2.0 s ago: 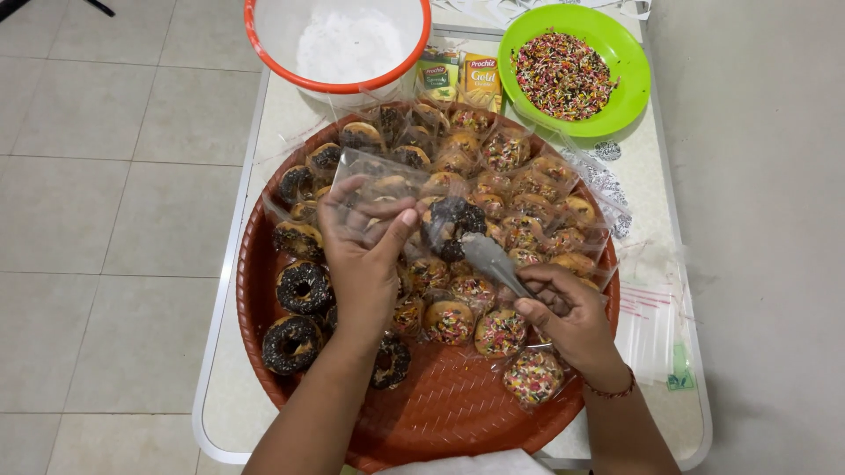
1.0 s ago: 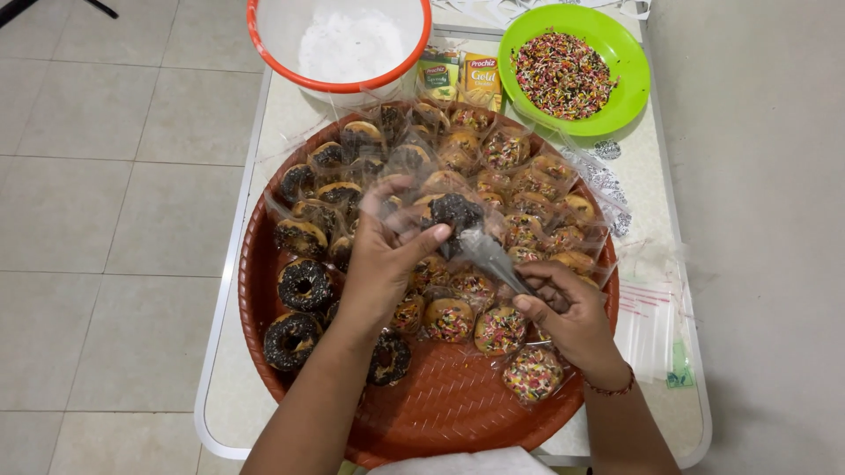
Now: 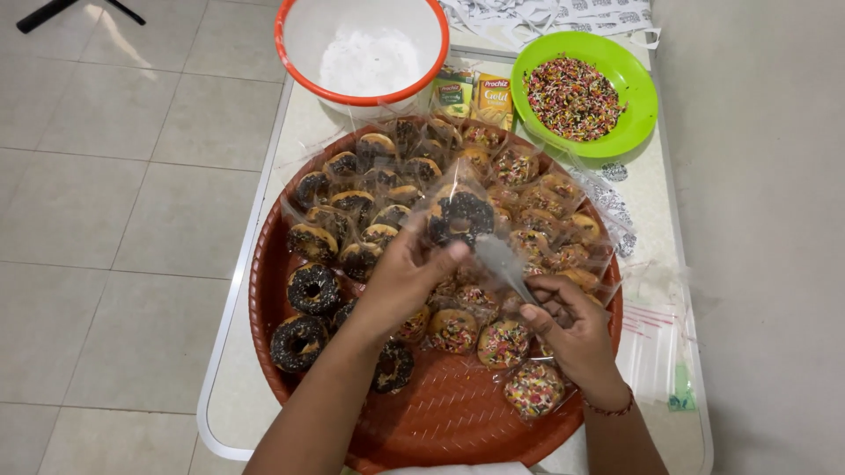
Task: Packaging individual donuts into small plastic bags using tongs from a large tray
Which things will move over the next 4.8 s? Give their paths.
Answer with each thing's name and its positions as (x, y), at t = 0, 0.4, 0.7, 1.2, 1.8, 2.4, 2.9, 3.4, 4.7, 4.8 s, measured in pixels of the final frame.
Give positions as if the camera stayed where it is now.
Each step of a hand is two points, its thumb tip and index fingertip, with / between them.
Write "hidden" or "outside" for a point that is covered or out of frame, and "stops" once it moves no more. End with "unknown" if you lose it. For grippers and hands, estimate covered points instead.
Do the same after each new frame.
metal tongs: (510, 273) (514, 274) (515, 278) (518, 283) (536, 289) (539, 284) (548, 280) (542, 282) (541, 287) (523, 313)
chocolate sprinkle donut: (461, 219) (464, 219) (429, 199) (356, 188) (389, 212) (408, 199) (339, 262) hidden (371, 264) (365, 268)
small clear plastic bag: (457, 206) (463, 211) (437, 203) (378, 198) (398, 218) (403, 209) (332, 261) hidden (371, 262) (365, 265)
left hand: (449, 251)/(441, 217) (465, 248)/(469, 247) (430, 224)/(435, 225) (360, 209)/(382, 216) (390, 225)/(389, 219) (409, 226)/(376, 215) (330, 279)/(326, 248) (373, 294)/(382, 273) (380, 286)/(383, 213) (359, 297)/(369, 216)
right hand: (528, 306)/(530, 280) (527, 303)/(529, 278) (511, 308)/(524, 273) (506, 317)/(541, 264) (516, 320)/(562, 266) (524, 323)/(564, 268) (527, 327)/(562, 270) (518, 326)/(554, 267) (523, 319)/(555, 269) (522, 348)/(534, 298)

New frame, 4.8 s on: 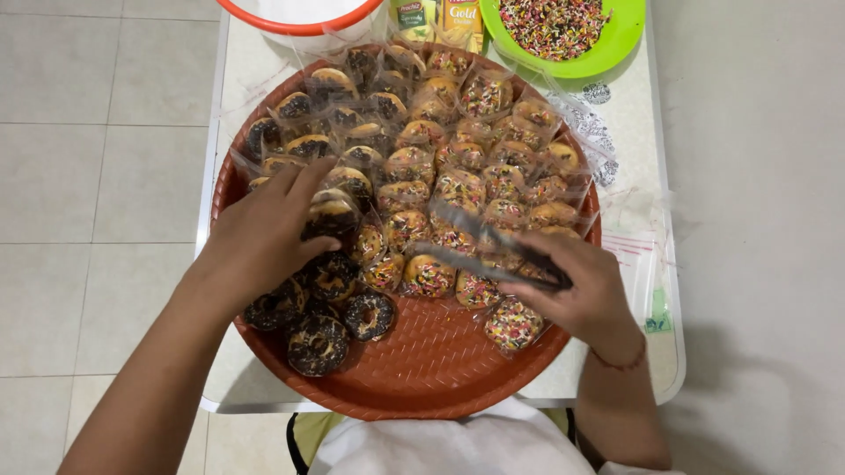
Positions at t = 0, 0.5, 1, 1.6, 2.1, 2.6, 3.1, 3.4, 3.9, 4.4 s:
metal tongs: (491, 251) (456, 355) (458, 360) (454, 361) (460, 358) (467, 357) stops
chocolate sprinkle donut: (331, 218) (340, 226) (348, 214) stops
small clear plastic bag: (331, 215) (340, 223) (348, 212) (345, 212) (339, 183) (343, 213) stops
small clear plastic bag: hidden hidden hidden hidden hidden hidden (612, 295) (621, 285) (529, 217) (489, 229)
left hand: (331, 249)/(330, 161) (299, 226)/(342, 166) (319, 218)/(356, 168) (321, 220)/(332, 196) (330, 218)/(357, 195) (323, 209)/(316, 177) (412, 227)/(409, 210) (435, 218)/(437, 205) (487, 275)/(473, 194) (472, 256)/(463, 180)
right hand: (503, 287)/(513, 234) (482, 372)/(467, 329) (490, 372)/(475, 341) (473, 390)/(459, 330) (508, 359)/(507, 313) (622, 280)/(628, 253) (613, 274)/(598, 272) (637, 273)/(635, 270) (556, 250)/(554, 245) (497, 260)/(515, 253)

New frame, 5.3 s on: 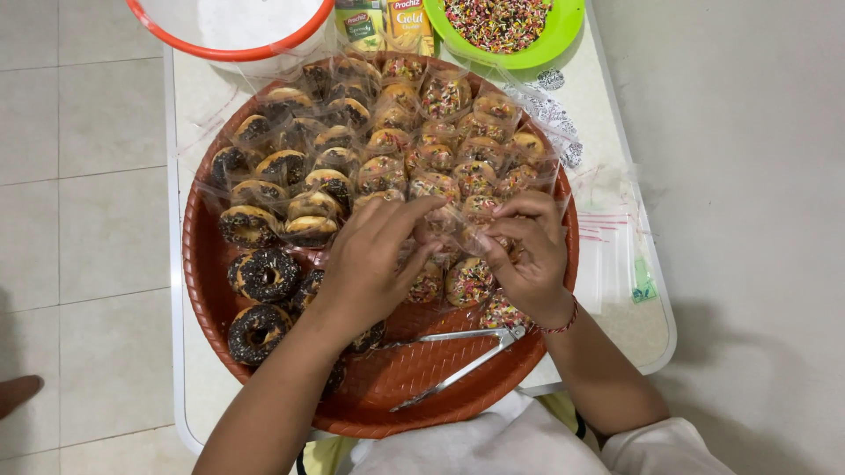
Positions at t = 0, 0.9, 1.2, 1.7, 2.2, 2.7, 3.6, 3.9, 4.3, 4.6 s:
small clear plastic bag: (457, 232) (457, 233) (454, 240) (446, 248) (455, 236) (465, 237) (457, 244) (449, 246) (349, 208) (205, 199)
left hand: (432, 246)/(442, 203) (444, 259)/(441, 206) (449, 258)/(440, 192) (436, 246)/(433, 245) (422, 237)/(428, 229) (452, 274)/(464, 216) (455, 275)/(438, 193) (444, 268)/(437, 201) (334, 199)/(316, 162) (142, 207)/(110, 170)
right hand: (483, 236)/(487, 233) (506, 265)/(485, 235) (482, 257)/(469, 244) (480, 260)/(465, 249) (466, 250)/(462, 242) (458, 265)/(446, 247) (442, 308)/(430, 257) (442, 321)/(428, 266) (478, 320)/(472, 300) (475, 379)/(452, 338)

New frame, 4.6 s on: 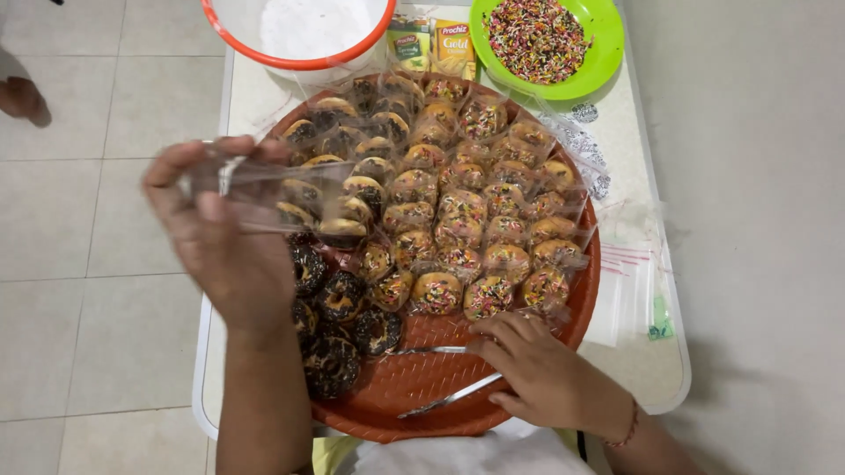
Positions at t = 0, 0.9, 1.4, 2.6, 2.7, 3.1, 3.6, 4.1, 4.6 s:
metal tongs: (462, 369) (433, 303) (358, 300) (340, 275) (336, 270) (384, 270) (465, 248) (483, 232) (478, 228)
chocolate sprinkle donut: (306, 268) (306, 268) (306, 268) (290, 270) (289, 269) (300, 266) (380, 228) (406, 207) (401, 202)
small clear plastic bag: (271, 191) (190, 206) (200, 203) (209, 211) (211, 208) (216, 215) (318, 206) (347, 200) (366, 187)
left hand: (219, 193)/(194, 157) (134, 202)/(136, 163) (161, 203)/(145, 170) (177, 206)/(154, 179) (181, 206)/(157, 178) (176, 218)/(157, 179) (315, 206)/(268, 159) (336, 205)/(298, 143) (354, 199)/(304, 116)
right hand: (488, 397)/(469, 352) (476, 341)/(456, 295) (391, 320)/(414, 317) (360, 285)/(382, 268) (354, 284)/(381, 272) (420, 283)/(428, 278) (498, 273)/(491, 244) (514, 257)/(501, 241) (510, 248)/(498, 234)

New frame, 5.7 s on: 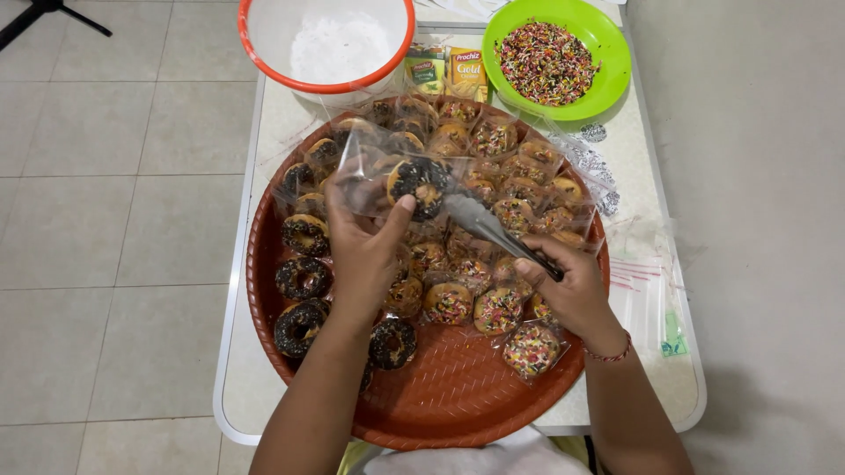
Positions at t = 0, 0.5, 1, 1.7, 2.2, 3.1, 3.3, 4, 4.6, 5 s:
metal tongs: (496, 234) (496, 230) (496, 237) (499, 237) (500, 248) (463, 357) (462, 359) (472, 369) (499, 367) (470, 373)
chocolate sprinkle donut: (417, 186) (419, 182) (416, 181) (385, 176) (312, 136) (356, 197) (334, 264) (351, 263) (360, 262) (346, 260)
small clear plastic bag: (393, 174) (402, 170) (410, 172) (391, 178) (316, 144) (339, 187) (314, 257) (344, 259) (360, 260) (342, 256)
left hand: (411, 204)/(360, 162) (414, 207)/(365, 163) (430, 211)/(383, 161) (409, 217)/(360, 168) (285, 161)/(270, 91) (328, 187)/(359, 125) (296, 263)/(329, 204) (343, 260)/(376, 202) (336, 247)/(362, 213) (338, 270)/(338, 204)
right hand: (519, 262)/(512, 249) (517, 257)/(511, 246) (516, 260)/(512, 248) (518, 269)/(514, 251) (521, 283)/(519, 251) (490, 371)/(477, 329) (489, 374)/(477, 332) (499, 378)/(486, 344) (524, 378)/(511, 350) (503, 391)/(480, 342)

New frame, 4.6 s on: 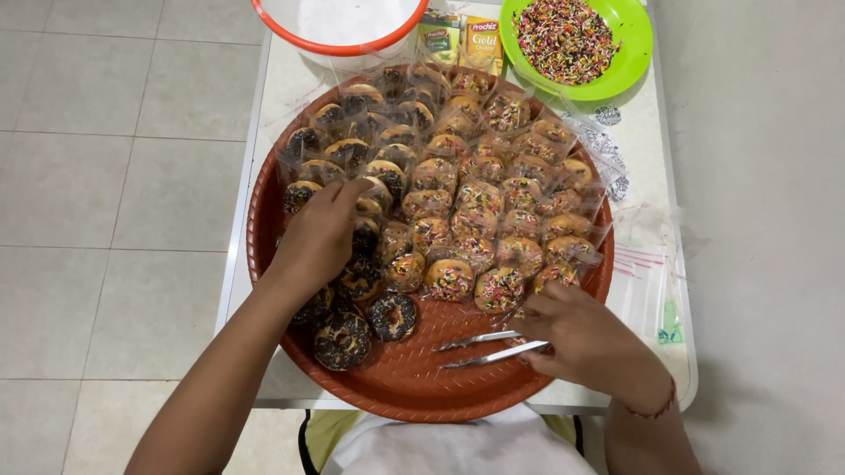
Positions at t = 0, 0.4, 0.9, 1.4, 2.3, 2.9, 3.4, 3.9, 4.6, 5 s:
metal tongs: (499, 347) (470, 351) (482, 351) stops
small clear plastic bag: (364, 232) (347, 227) (354, 225) stops
small clear plastic bag: hidden hidden hidden (624, 303) (519, 203) (497, 234) (484, 251) (480, 269) (501, 260) (562, 220)
left hand: (341, 218)/(369, 184) (343, 241)/(345, 172) (352, 240)/(350, 227) (435, 218)/(440, 208) (527, 249)/(515, 210) (476, 230)/(470, 224) (485, 230)/(482, 226) (499, 236)/(497, 238) (492, 230)/(498, 215) (512, 243)/(503, 173)
right hand: (523, 359)/(512, 331) (501, 370)/(481, 321) (558, 318)/(553, 287) (625, 283)/(610, 283) (537, 224)/(544, 209) (517, 227)/(530, 196) (567, 219)/(562, 198) (520, 257)/(507, 252) (510, 261)/(505, 250) (565, 214)/(569, 212)

